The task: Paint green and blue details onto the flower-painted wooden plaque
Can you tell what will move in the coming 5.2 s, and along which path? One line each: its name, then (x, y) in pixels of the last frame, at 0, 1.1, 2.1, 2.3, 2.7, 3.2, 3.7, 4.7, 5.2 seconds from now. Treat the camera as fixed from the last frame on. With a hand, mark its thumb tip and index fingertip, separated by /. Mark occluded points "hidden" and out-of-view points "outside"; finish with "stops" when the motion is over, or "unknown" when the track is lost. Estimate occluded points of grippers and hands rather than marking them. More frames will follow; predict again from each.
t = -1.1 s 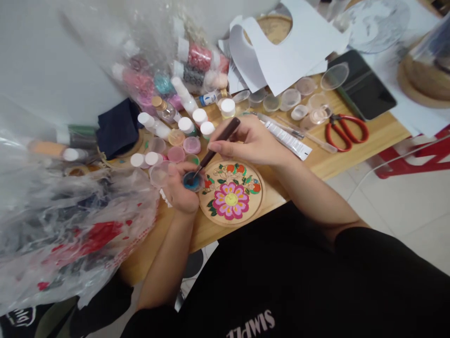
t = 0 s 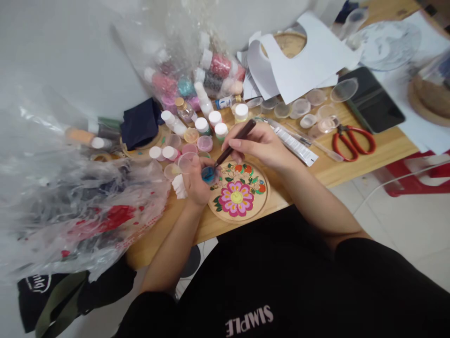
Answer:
dark wooden-handled palette knife: (232, 146) (234, 148) (234, 145) (233, 145) (231, 140) (224, 137) (225, 139) (227, 140) (237, 148)
small plastic cup of blue paint: (208, 175) (212, 176) (214, 176) (218, 177) (218, 176) (214, 176) (216, 176) (215, 177) (221, 181)
round flower-painted wooden plaque: (238, 192) (238, 192) (238, 192) (238, 192) (238, 192) (238, 192) (238, 192) (250, 196) (251, 202)
left hand: (192, 153)/(213, 168) (199, 157)/(219, 170) (211, 158)/(223, 174) (221, 160)/(229, 171) (220, 159)/(227, 170) (215, 157)/(221, 170) (216, 157)/(221, 170) (219, 158)/(223, 172) (229, 163)/(230, 176)
right hand: (226, 145)/(225, 148) (227, 143)/(228, 150) (226, 140)/(226, 148) (227, 140)/(225, 148) (226, 150)/(223, 147) (260, 166)/(261, 169) (261, 172)/(261, 173) (247, 165)/(242, 171) (242, 139)/(236, 143)

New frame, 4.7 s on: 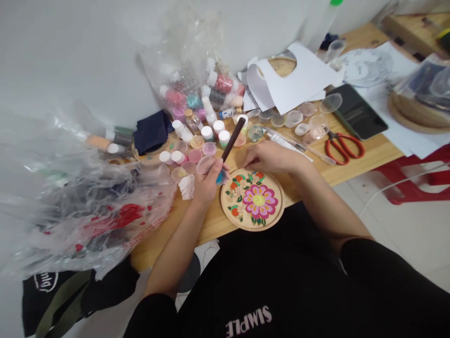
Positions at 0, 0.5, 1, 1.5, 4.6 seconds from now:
dark wooden-handled palette knife: (231, 144) (239, 150) (242, 157) (242, 152) (235, 149)
left hand: (224, 158)/(226, 173) (233, 163)/(233, 177) (223, 159)/(227, 172) (232, 158)/(230, 175) (232, 157)/(227, 170)
right hand: (248, 168)/(244, 174) (244, 141)/(239, 146) (241, 159)/(240, 160) (240, 149)/(241, 149) unknown

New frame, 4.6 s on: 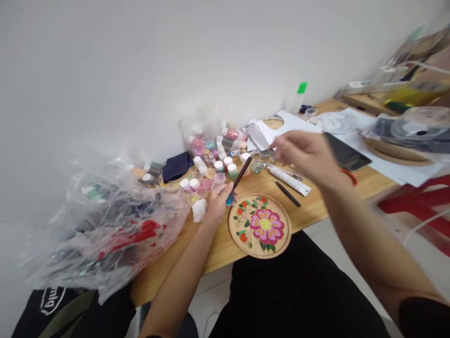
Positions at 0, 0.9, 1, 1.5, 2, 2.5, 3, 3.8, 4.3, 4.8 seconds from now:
dark wooden-handled palette knife: (240, 176) (245, 178) (245, 178) (246, 178) (248, 177) (248, 177) (250, 176) (247, 178) (244, 175) (244, 176)

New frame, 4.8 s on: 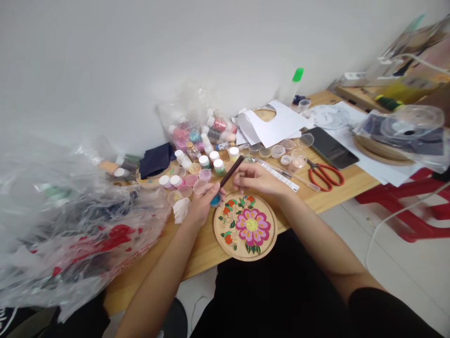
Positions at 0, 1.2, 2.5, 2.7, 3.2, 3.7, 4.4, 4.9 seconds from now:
left hand: (223, 182)/(221, 195) (220, 176)/(219, 195) (219, 177)/(222, 195) (218, 177)/(220, 199) (214, 177)/(221, 196) (214, 178)/(220, 197) stops
right hand: (232, 184)/(228, 179) (234, 178)/(229, 179) (229, 177)/(237, 177) stops

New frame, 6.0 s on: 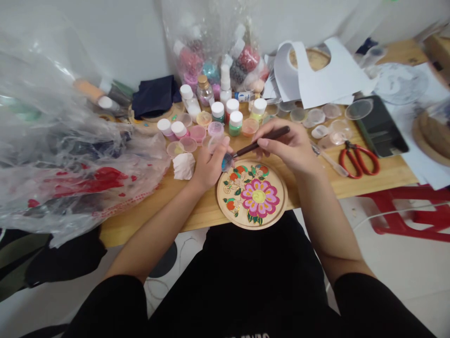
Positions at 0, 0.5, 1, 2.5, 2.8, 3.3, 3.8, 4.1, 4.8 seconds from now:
dark wooden-handled palette knife: (257, 144) (260, 145) (259, 147) (259, 140) (260, 139) (271, 140) (264, 149) (262, 152) (262, 153)
left hand: (231, 134)/(232, 160) (231, 135)/(234, 160) (231, 135)/(233, 161) (232, 137)/(234, 161) (230, 134)/(233, 161) (231, 131)/(232, 160) (227, 124)/(233, 156) (225, 123)/(236, 150) (227, 129)/(234, 157)
right hand: (254, 143)/(256, 141) (257, 146)/(257, 144) (257, 146)/(257, 146) (259, 126)/(261, 136) (258, 123)/(263, 134) (269, 117)/(277, 131) (256, 140)/(261, 146) (260, 148)/(257, 149) (257, 149)/(259, 152)

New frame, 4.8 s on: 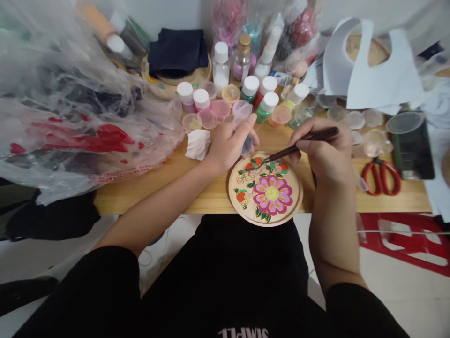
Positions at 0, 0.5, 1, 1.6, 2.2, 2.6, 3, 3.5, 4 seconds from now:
dark wooden-handled palette knife: (295, 147) (297, 148) (298, 149) (307, 146) (305, 132) (301, 132) (299, 129) stops
left hand: (258, 112)/(257, 145) (257, 114)/(257, 145) (260, 113)/(258, 146) (261, 110)/(257, 146) (266, 118)/(256, 150) stops
right hand: (290, 142)/(292, 146) (295, 146)/(293, 147) (298, 147)/(293, 147) (309, 141)/(304, 141) (317, 116)/(302, 131) (315, 117)/(299, 130) (318, 110)/(298, 127) (315, 108)/(297, 130) (319, 102)/(300, 129)

